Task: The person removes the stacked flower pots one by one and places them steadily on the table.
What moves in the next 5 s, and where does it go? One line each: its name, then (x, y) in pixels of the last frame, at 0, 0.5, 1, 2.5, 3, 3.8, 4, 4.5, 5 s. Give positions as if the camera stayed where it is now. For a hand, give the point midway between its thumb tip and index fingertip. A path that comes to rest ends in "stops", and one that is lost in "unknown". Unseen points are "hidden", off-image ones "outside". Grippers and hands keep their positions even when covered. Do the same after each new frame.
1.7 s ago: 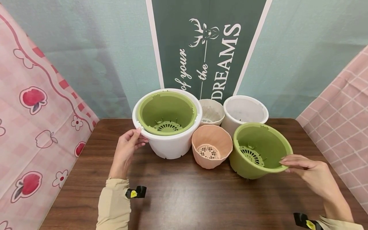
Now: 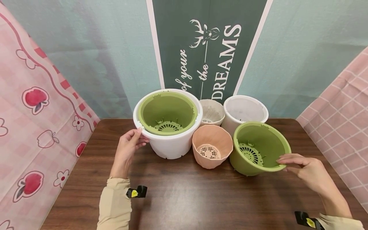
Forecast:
right hand: (287, 167) (288, 169) (289, 166) (281, 164) (272, 163) (265, 163) (263, 162) (258, 159) (247, 150)

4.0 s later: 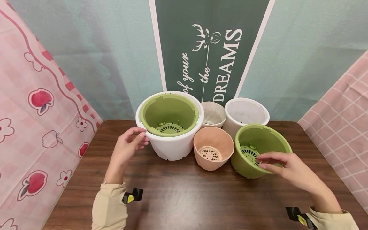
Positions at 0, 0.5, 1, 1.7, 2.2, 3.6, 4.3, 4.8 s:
right hand: (264, 164) (258, 160) (247, 151) (232, 144) (226, 141) (214, 133) (210, 128) (209, 122)

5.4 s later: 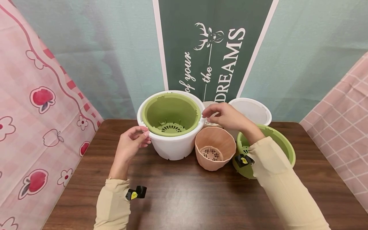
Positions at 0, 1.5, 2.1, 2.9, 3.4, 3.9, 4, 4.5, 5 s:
right hand: (210, 117) (204, 119) (202, 119) (202, 122) stops

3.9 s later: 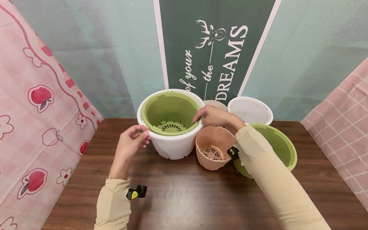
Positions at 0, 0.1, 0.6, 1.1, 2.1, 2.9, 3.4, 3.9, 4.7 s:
right hand: (203, 123) (203, 123) (203, 123) (203, 123) (206, 112) (206, 115) (204, 117) (204, 117) (206, 112)

